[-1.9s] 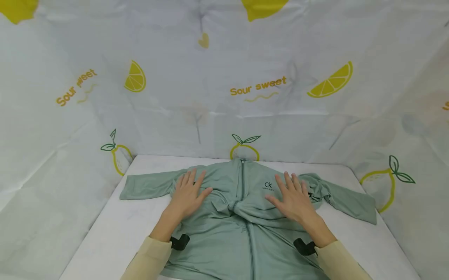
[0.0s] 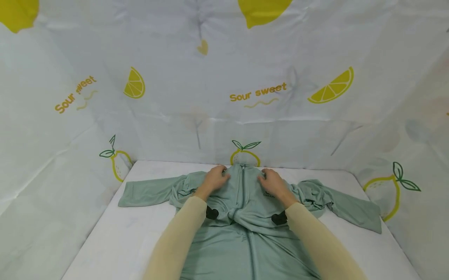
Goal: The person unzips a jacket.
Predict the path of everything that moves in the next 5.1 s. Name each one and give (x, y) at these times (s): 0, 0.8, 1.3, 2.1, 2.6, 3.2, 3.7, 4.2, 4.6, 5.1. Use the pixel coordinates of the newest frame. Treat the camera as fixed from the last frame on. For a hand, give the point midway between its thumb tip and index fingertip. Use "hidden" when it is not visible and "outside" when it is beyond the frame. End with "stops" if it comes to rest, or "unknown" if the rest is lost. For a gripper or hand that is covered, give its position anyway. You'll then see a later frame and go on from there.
left hand: (233, 173) (231, 176) (228, 180) (242, 174) (249, 173) (245, 171) (247, 173) (246, 173) (239, 165) (241, 171)
right hand: (266, 174) (268, 178) (269, 179) (264, 186) (266, 189) (262, 182) (250, 179) (250, 180) (251, 188) (252, 183)

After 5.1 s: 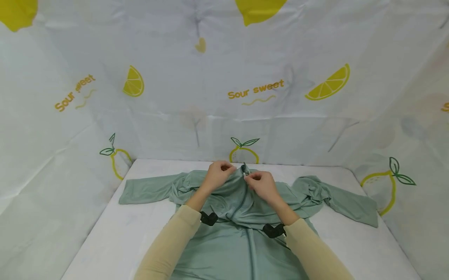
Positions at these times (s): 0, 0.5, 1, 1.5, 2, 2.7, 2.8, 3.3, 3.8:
left hand: (240, 168) (241, 169) (237, 171) (245, 175) (237, 175) (237, 171) (236, 170) (238, 178) (247, 182)
right hand: (250, 180) (249, 184) (252, 183) (249, 185) (249, 189) (248, 196) (249, 196) (250, 190) (249, 190)

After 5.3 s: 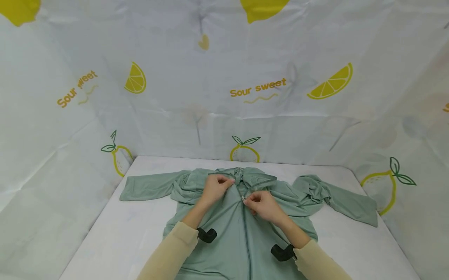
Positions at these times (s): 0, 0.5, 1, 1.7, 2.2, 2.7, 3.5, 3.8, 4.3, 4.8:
left hand: (238, 182) (246, 195) (239, 186) (246, 196) (239, 186) (242, 200) (239, 191) (243, 198) (242, 194) (241, 198)

